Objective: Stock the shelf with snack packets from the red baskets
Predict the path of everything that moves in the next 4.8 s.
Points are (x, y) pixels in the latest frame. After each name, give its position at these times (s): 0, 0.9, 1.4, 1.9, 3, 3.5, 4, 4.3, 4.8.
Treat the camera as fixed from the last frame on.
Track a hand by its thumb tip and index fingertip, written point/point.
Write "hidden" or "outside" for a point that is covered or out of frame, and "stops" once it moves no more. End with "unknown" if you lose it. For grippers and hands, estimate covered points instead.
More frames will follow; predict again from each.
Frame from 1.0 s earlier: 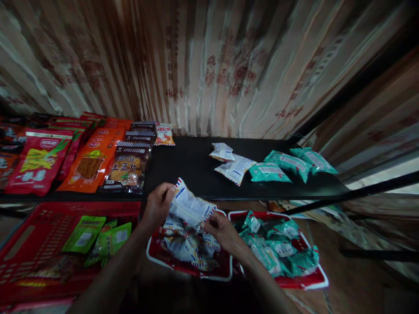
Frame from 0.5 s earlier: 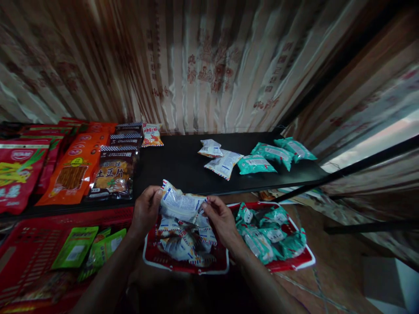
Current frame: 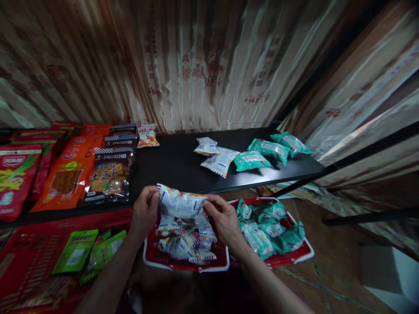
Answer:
white and orange snack packet: (181, 205) (181, 208) (185, 211) (187, 214) (177, 221) (170, 236) (169, 238) (174, 237) (187, 224)
right hand: (203, 202)/(204, 200) (206, 207)/(205, 205) (209, 203)/(208, 204) (210, 200)/(210, 203) (196, 222)/(186, 205) (187, 238)/(172, 224) (182, 250)/(173, 221) (173, 262)/(175, 215) (194, 231)/(191, 204)

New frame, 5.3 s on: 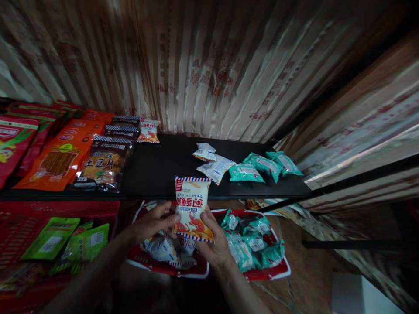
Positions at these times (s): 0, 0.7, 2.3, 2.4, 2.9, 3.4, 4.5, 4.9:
white and orange snack packet: (192, 208) (222, 216) (107, 268) (101, 278) outside (190, 244) (156, 130) (153, 127)
left hand: (182, 217)/(182, 214) (221, 235)/(207, 222) (84, 310)/(117, 245) (74, 313)/(111, 246) unknown
right hand: (203, 215)/(194, 200) (240, 238)/(223, 209) outside/(125, 262) (96, 303)/(122, 252) unknown

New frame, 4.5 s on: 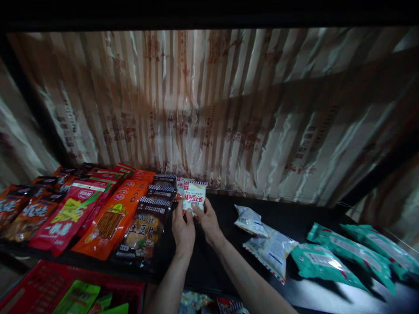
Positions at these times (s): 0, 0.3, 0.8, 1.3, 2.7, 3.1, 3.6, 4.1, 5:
white and orange snack packet: (194, 198) (190, 193) (186, 193) (184, 193) (184, 194) (182, 192) (181, 191) (182, 192) (183, 200)
white and orange snack packet: (249, 221) (249, 221) (249, 221) (249, 221) (249, 221) (249, 221) (249, 221) (249, 221) (240, 209)
left hand: (188, 210)/(183, 200) (188, 211)/(181, 195) (186, 216)/(184, 202) (183, 216)/(182, 204) (186, 217)/(182, 204) (185, 220)/(182, 205) (185, 220)/(182, 204) (188, 218)/(181, 204) (210, 298)/(219, 293)
right hand: (194, 203)/(196, 197) (189, 196)/(192, 192) (186, 197)/(191, 190) (184, 196)/(188, 194) unknown

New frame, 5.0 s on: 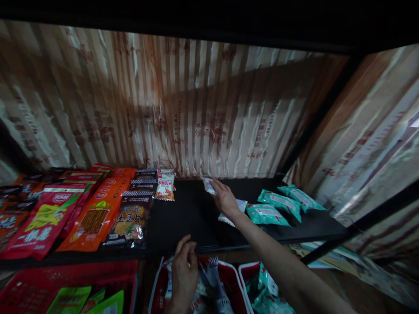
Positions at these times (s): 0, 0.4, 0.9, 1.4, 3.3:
white and orange snack packet: (211, 187) (190, 226) (189, 226) (199, 236) (183, 223)
left hand: (190, 252)/(197, 248) (181, 227)/(169, 211) (185, 228)/(183, 225) (192, 234)/(190, 224) (175, 221)/(176, 217)
right hand: (216, 195)/(210, 183) (196, 222)/(194, 216) (198, 230)/(203, 214) (214, 230)/(210, 228) (181, 246)/(173, 267)

